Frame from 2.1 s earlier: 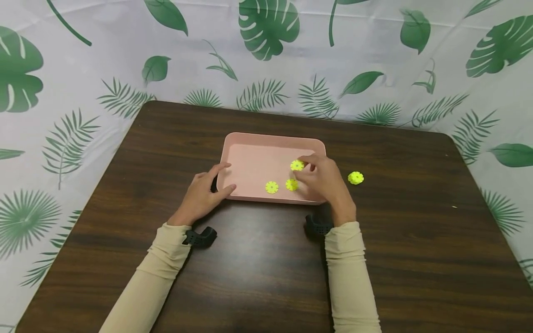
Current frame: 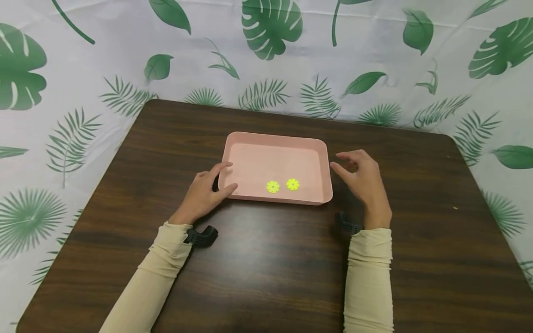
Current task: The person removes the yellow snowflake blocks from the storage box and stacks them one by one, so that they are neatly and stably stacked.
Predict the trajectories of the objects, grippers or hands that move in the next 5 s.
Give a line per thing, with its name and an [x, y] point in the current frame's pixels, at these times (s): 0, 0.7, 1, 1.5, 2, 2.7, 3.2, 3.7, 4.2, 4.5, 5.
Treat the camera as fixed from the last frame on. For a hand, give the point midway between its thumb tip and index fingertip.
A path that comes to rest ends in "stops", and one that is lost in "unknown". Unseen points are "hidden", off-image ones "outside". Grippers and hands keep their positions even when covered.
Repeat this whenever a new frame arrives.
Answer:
yellow snowflake block: [273, 187] [273, 187] [273, 187] [271, 182] [276, 181] [350, 168] [362, 175] stops
right hand: [336, 160] [269, 179] [272, 188] [271, 185] [276, 184] [351, 169] [363, 175] [361, 175] [345, 162] [306, 166] [292, 185]

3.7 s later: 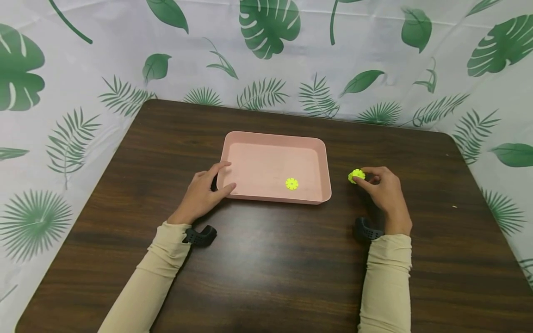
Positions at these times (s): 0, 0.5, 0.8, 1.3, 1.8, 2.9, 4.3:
yellow snowflake block: [291, 184] [291, 184] [291, 184] [292, 182] [291, 180] [333, 166] [359, 174]
right hand: [360, 173] [343, 160] [304, 165] [291, 184] [293, 184] [334, 167] [360, 174]

